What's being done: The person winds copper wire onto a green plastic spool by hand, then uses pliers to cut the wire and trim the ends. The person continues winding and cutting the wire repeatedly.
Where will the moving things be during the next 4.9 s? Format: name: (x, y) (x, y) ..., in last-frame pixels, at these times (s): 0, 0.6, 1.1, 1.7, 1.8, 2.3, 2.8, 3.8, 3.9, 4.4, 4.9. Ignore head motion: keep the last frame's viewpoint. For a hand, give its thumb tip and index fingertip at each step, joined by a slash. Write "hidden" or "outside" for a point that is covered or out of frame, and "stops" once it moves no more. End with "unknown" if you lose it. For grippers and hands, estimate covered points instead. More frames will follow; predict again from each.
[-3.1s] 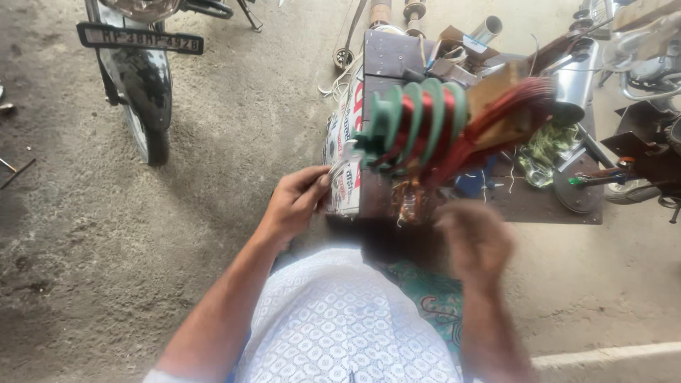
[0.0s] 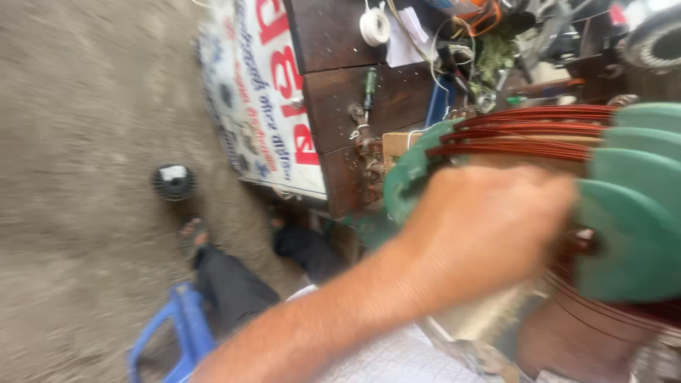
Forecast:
green stepped spool with wooden backing: (553, 197) (439, 141) (367, 166) (355, 168) (362, 168) (358, 163) hidden hidden hidden hidden hidden
coil of copper wire: (617, 309) (619, 146) (415, 135) (403, 150) (410, 154) (409, 144) hidden hidden hidden hidden hidden
dark metal pliers: hidden hidden (402, 115) (439, 150) (454, 155) (472, 171) (478, 164) (486, 170) (483, 172) (458, 180) (477, 185)
left hand: (549, 225)/(546, 211) (382, 138)/(395, 127) (369, 171)/(359, 156) (364, 174)/(360, 171) (375, 177)/(367, 165) (374, 185)/(355, 161) unknown
right hand: outside (606, 191)/(592, 117) (407, 124)/(413, 107) (438, 152)/(434, 155) (458, 175)/(447, 178) (529, 219)/(455, 178) (548, 213)/(465, 179) (551, 226)/(494, 215) (544, 227)/(494, 213) (482, 227)/(463, 204) (511, 229)/(473, 205)

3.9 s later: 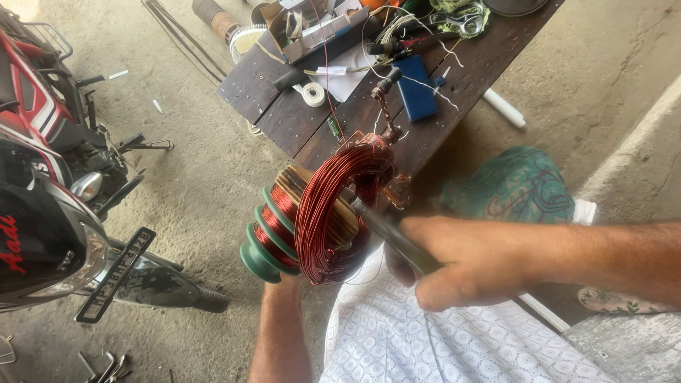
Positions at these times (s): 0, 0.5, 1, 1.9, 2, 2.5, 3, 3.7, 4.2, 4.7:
green stepped spool with wooden backing: hidden hidden hidden hidden hidden hidden (304, 231) (316, 235) (326, 241) (349, 228)
coil of copper wire: hidden hidden hidden hidden hidden hidden (365, 217) (361, 216) (365, 225) (392, 217)
dark metal pliers: (392, 236) (397, 237) (403, 245) (392, 236) (386, 239) (404, 260) (407, 272) (407, 261) (428, 243) (446, 239)
right hand: (428, 304)/(413, 276) (413, 288)/(394, 262) (424, 297)/(395, 265) (442, 293)/(435, 273) (441, 294)/(434, 271) (458, 324)/(442, 297) (431, 332)/(416, 306) (444, 319)/(431, 299) (465, 296)/(444, 265) (465, 284)/(429, 230)

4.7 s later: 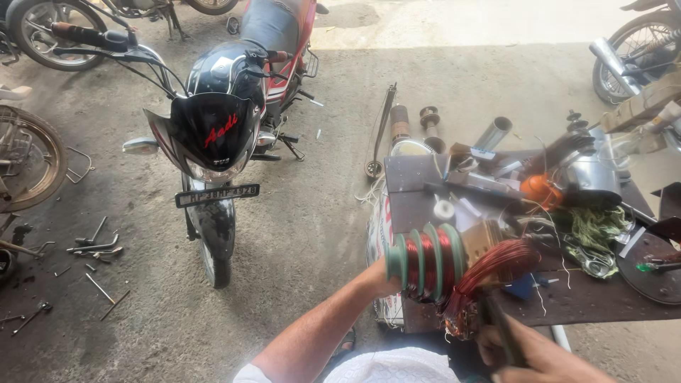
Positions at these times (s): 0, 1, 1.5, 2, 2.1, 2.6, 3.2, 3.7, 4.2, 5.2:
green stepped spool with wooden backing: (434, 262) (399, 226) (472, 248) (445, 238) (439, 239) (424, 234) (422, 230) (416, 222) (426, 211) (426, 211)
coil of copper wire: (490, 277) (426, 244) (444, 256) (492, 260) (481, 257) (480, 254) (479, 264) (486, 301) (491, 270) (488, 279)
dark metal pliers: (500, 328) (479, 319) (474, 279) hidden hidden hidden hidden (505, 258) stops
small silver wrench: hidden hidden hidden hidden hidden hidden hidden hidden (353, 250) (420, 255)
left hand: (431, 270)/(442, 265) (385, 230)/(394, 235) (426, 243)/(431, 228) (424, 239)/(431, 235) (421, 237)/(430, 235) (414, 244)/(422, 237) (410, 245)/(417, 240) (390, 238)/(398, 229) (351, 252)/(353, 259) (373, 287)/(380, 285)
right hand: (500, 369)/(486, 312) (499, 367)/(480, 326) (483, 305)/(486, 296) (519, 270)/(539, 232) (499, 253)/(505, 223) (499, 252)/(538, 231) (519, 261)/(515, 257) (525, 287)/(522, 281) (528, 264)/(528, 259) (521, 270)/(525, 265)

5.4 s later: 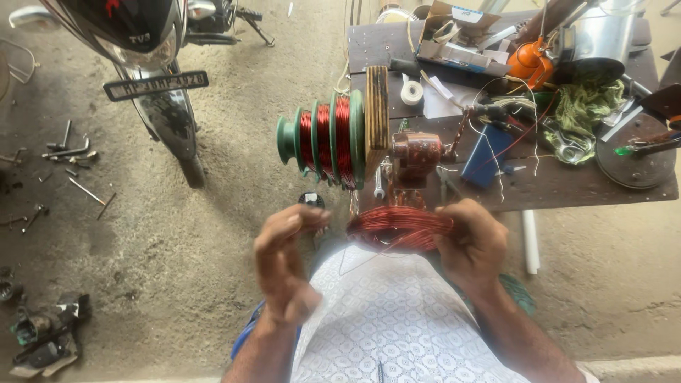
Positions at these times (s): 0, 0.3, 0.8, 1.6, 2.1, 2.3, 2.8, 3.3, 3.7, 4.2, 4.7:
green stepped spool with wooden backing: (330, 138) (330, 138) (330, 138) (281, 137) (300, 141) (306, 144) (308, 144) (307, 144) (306, 143) (296, 143) (303, 144)
coil of copper wire: (402, 229) (422, 247) (444, 277) (370, 279) (403, 273) (422, 267) (428, 265) (433, 266) (432, 267) (419, 265) (420, 267)
left hand: (315, 294)/(299, 225) (403, 310)/(409, 187) (427, 302)/(468, 253) (246, 180)/(238, 180) (291, 181)/(312, 145) (299, 183)/(317, 147) (303, 181)/(320, 149) (295, 180)/(314, 149) (294, 178)/(315, 147) (287, 182)/(307, 144) (293, 180)/(308, 149)
right hand: (438, 219)/(439, 211) (446, 239)/(453, 232) (450, 287)/(490, 277) (352, 137)/(341, 148) (360, 135)/(343, 146) (364, 141)/(351, 141) (367, 141)/(362, 151) (366, 143)/(361, 146) (368, 151)/(363, 138) (353, 145)/(350, 133) (361, 142)/(354, 137)

